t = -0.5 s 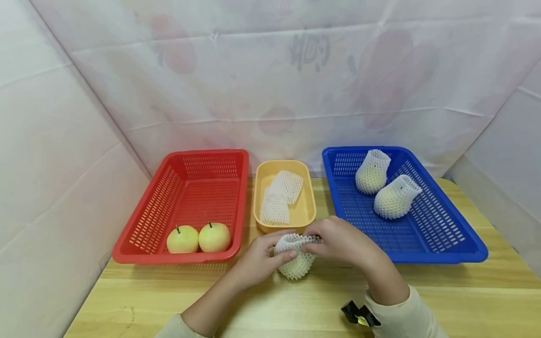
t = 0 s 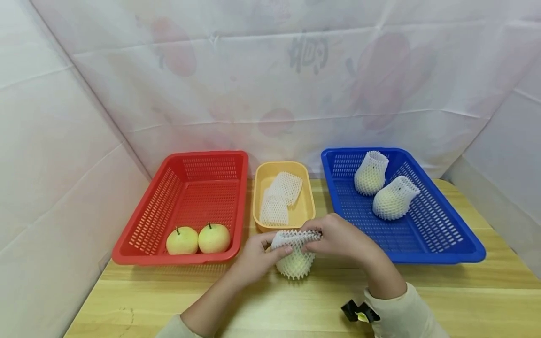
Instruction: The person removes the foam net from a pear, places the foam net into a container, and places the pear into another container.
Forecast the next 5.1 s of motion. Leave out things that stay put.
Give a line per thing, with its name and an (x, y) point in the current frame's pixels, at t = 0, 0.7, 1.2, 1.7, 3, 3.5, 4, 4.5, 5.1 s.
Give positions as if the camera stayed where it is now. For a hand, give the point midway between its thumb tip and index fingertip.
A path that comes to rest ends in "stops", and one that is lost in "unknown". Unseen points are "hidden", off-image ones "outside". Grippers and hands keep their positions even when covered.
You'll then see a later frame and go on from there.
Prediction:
white foam net: (295, 253) (294, 251) (295, 247) (296, 244) (294, 232) (292, 224) (289, 207) (283, 189) (285, 198)
left hand: (299, 247) (297, 249) (295, 247) (295, 247) (294, 243) (290, 237) (286, 220) (272, 194) (290, 211)
right hand: (304, 249) (303, 249) (306, 244) (306, 240) (307, 236) (307, 237) (307, 208) (301, 196) (299, 208)

